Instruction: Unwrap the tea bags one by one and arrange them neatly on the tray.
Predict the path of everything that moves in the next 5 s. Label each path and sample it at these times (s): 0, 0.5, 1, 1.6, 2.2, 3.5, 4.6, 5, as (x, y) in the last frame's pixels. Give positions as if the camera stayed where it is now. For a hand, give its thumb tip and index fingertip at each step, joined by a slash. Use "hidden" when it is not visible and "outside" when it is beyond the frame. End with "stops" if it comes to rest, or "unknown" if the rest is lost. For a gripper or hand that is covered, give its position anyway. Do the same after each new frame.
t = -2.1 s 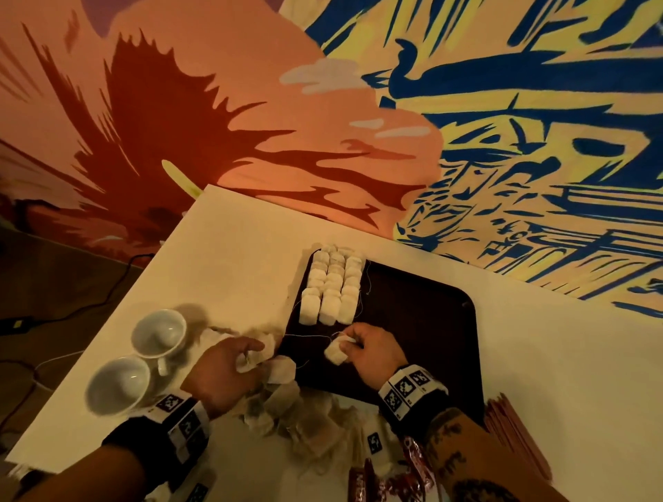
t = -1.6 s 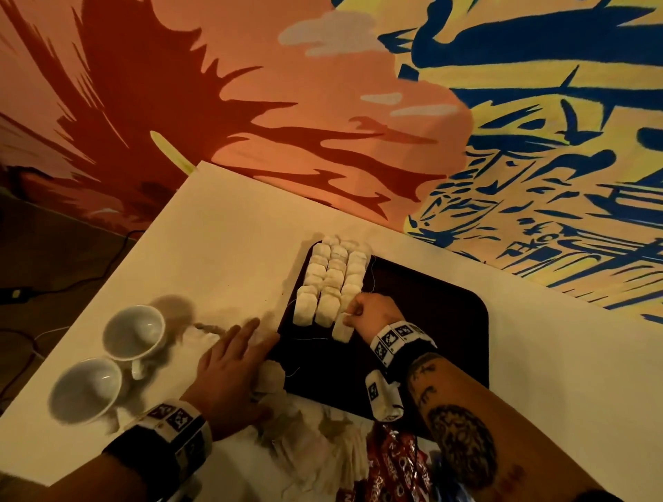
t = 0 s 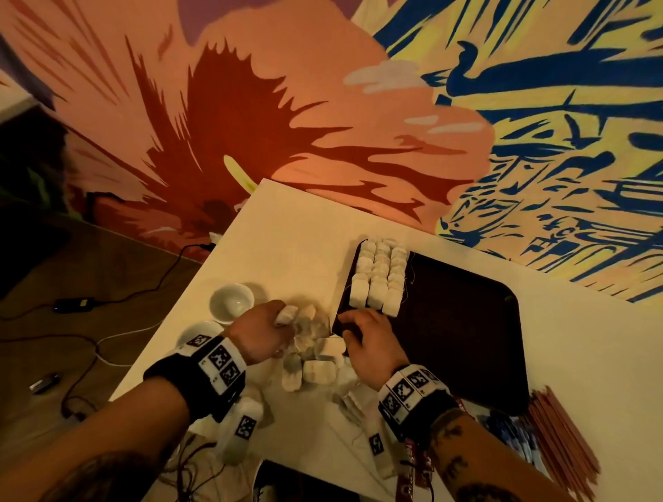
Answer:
white tea bag: hidden (305, 314) (346, 304) (368, 319) (357, 299) hidden (359, 295) (359, 295)
white tea bag: hidden hidden hidden hidden (315, 295) (350, 288) (373, 321) (375, 301)
white tea bag: (287, 314) (286, 302) (316, 302) (314, 302) (297, 287) (305, 308) (315, 308) (315, 303)
left hand: (294, 327)/(288, 323) (311, 313)/(306, 307) (344, 305)/(340, 313) (339, 311)/(336, 316) (317, 275)/(313, 299) (314, 300)/(320, 294) (315, 309)/(324, 316) (320, 300)/(322, 312)
right hand: (344, 330)/(337, 317) (314, 312)/(315, 313) (350, 314)/(357, 315) (365, 313)/(367, 313) (357, 290)/(359, 291) (348, 284)/(343, 280) (370, 315)/(373, 316) (375, 295)/(377, 294)

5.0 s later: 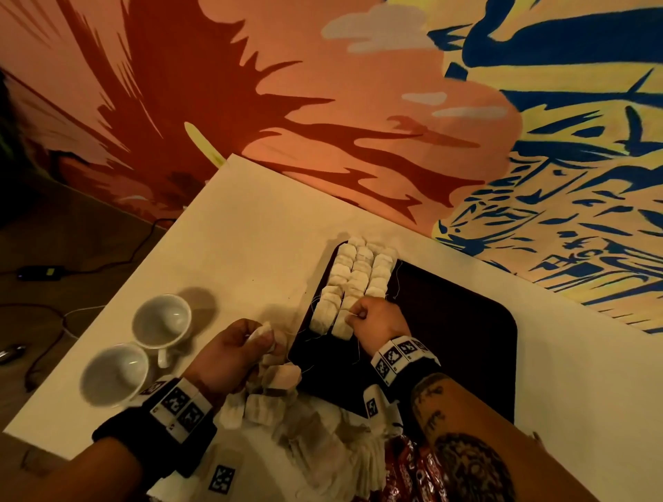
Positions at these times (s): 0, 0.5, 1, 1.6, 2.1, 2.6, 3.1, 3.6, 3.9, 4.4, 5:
white tea bag: (260, 334) (276, 335) (295, 325) (340, 375) (364, 343) (364, 333) (366, 330) stops
white tea bag: hidden hidden hidden hidden hidden (258, 330) (276, 357) (300, 353) (297, 358) (333, 374) (312, 343)
white tea bag: hidden hidden hidden hidden hidden hidden hidden (245, 391) (241, 386) (235, 379) (228, 372)
left hand: (269, 328)/(271, 342) (298, 342)/(290, 334) (291, 329)/(291, 342) (265, 349)/(271, 359) (236, 355)/(252, 336) (263, 340)/(269, 323) (277, 332)/(296, 323) (264, 367)/(282, 355) (290, 381)/(289, 377) (263, 382)/(268, 381) (231, 374)/(237, 348)
right hand: (347, 314)/(349, 313) (300, 327)/(301, 328) (304, 337)/(304, 330) (341, 362)/(342, 362) (365, 332)/(367, 331) (365, 324)/(370, 321) (288, 364)/(294, 341) (301, 348)/(304, 362) (295, 361)/(302, 365) (338, 362)/(340, 361) (316, 329)/(319, 327)

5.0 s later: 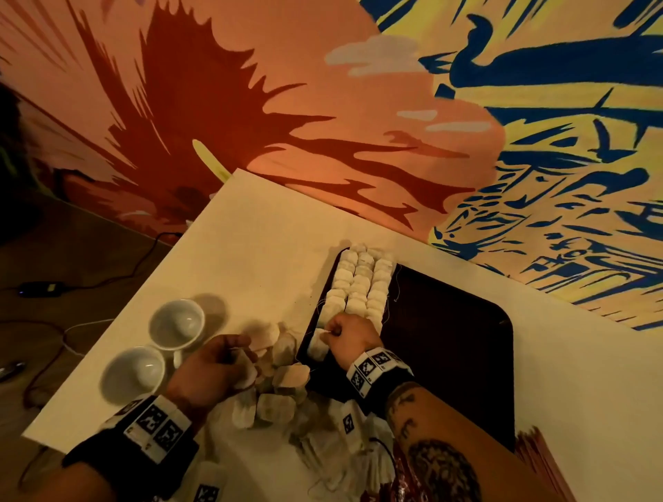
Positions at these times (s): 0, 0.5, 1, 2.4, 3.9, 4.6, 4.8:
white tea bag: (319, 345) (325, 330) stops
white tea bag: (243, 368) (270, 357) (297, 357) (348, 334) (345, 339) stops
white tea bag: hidden hidden hidden hidden (271, 390) (249, 391) (244, 383)
white tea bag: hidden hidden hidden hidden (221, 353) (178, 344) (170, 341)
left hand: (244, 372)/(249, 348) (271, 352)/(271, 335) (286, 334)/(297, 338) (267, 387)/(258, 342) (213, 352)/(219, 349) (212, 332)/(204, 348) (204, 344)/(207, 342)
right hand: (323, 330)/(325, 329) (326, 311)/(335, 301) (294, 361)/(300, 342) (344, 323)/(348, 321) (265, 400)/(266, 392) (248, 410)/(242, 386) (236, 388)/(242, 386)

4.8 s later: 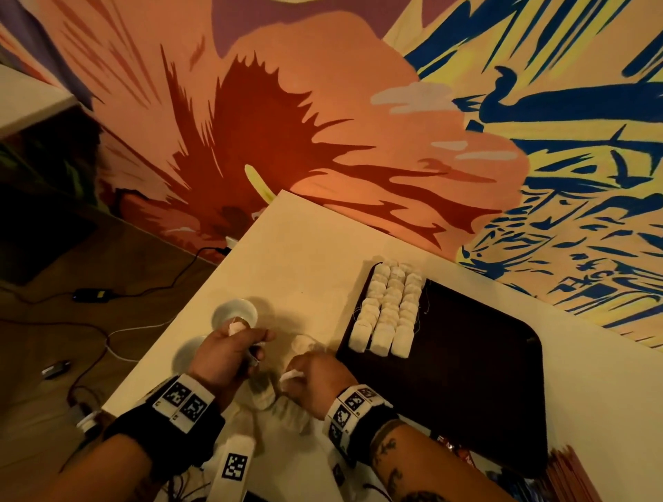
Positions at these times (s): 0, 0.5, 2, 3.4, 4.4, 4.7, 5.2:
white tea bag: (291, 376) (333, 336) (361, 336) stops
white tea bag: (237, 328) (302, 342) (320, 334) (399, 384) (389, 361) (392, 358) (399, 351)
white tea bag: hidden hidden hidden (324, 338) (350, 334) (360, 338) (361, 373)
left hand: (264, 333)/(266, 332) (338, 347)/(330, 350) (322, 307)/(338, 311) (325, 338)/(330, 343) (350, 335)/(353, 336) (355, 335)/(361, 338) (307, 355)/(310, 352)
right hand: (285, 378)/(289, 378) (332, 333)/(333, 334) (358, 320)/(366, 312) (404, 376)/(407, 372) (404, 349)/(414, 347) (403, 328)/(410, 331) (357, 362)/(361, 364)

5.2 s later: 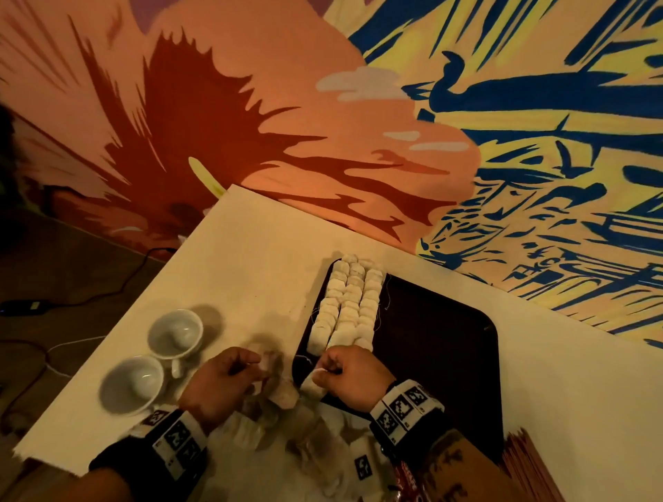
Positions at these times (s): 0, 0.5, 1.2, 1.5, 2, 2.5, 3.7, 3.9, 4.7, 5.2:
white tea bag: (314, 384) (316, 350) (314, 345) stops
white tea bag: hidden hidden hidden hidden (241, 379) (242, 359) (319, 379) (319, 387) (333, 355) hidden
white tea bag: hidden hidden hidden hidden (230, 344) (211, 341) (273, 362) (280, 353) (295, 330) (263, 345)
left hand: (257, 367)/(260, 365) (237, 388)/(232, 370) (259, 400)/(274, 358) (254, 378)/(259, 365) (239, 363)/(240, 346) (243, 356)/(244, 351) (297, 370)/(299, 360) (297, 354)/(302, 351) (313, 330)/(309, 326) (274, 338)/(283, 326)
right hand: (311, 371)/(315, 373) (316, 338)/(320, 336) (309, 330)/(315, 316) (311, 330)/(318, 309) (252, 387)/(253, 365) (258, 360)/(250, 355) (322, 363)/(309, 362) (318, 378)/(310, 370) (340, 339)/(337, 337) (290, 368)/(289, 342)

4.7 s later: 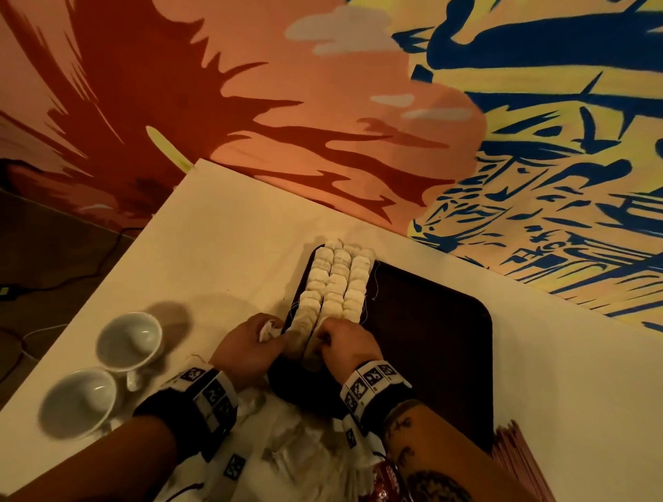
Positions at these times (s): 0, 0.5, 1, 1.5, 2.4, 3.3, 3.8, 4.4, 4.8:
white tea bag: hidden hidden (255, 365) (242, 392) (337, 396) (338, 361) (336, 378) hidden hidden
white tea bag: hidden hidden hidden hidden (266, 363) (292, 340) (288, 346) (298, 355) (301, 382)
white tea bag: (269, 331) (229, 355) (165, 396) (185, 391) (250, 345) (268, 327) (270, 331) (251, 355) (267, 368)
left hand: (290, 332)/(285, 326) (242, 346)/(253, 332) (174, 381)/(188, 361) (239, 395)/(227, 399) (282, 350)/(280, 347) (296, 327)/(293, 335) (306, 337)/(301, 337) (285, 356)/(286, 362) (290, 369)/(283, 384)
right hand: (322, 337)/(318, 334) (261, 378)/(261, 347) (257, 358)/(265, 343) (234, 382)/(239, 382) (338, 385)/(338, 377) (352, 345)/(363, 337) (322, 340)/(325, 329) (292, 366)/(300, 365) (299, 363)/(299, 364)

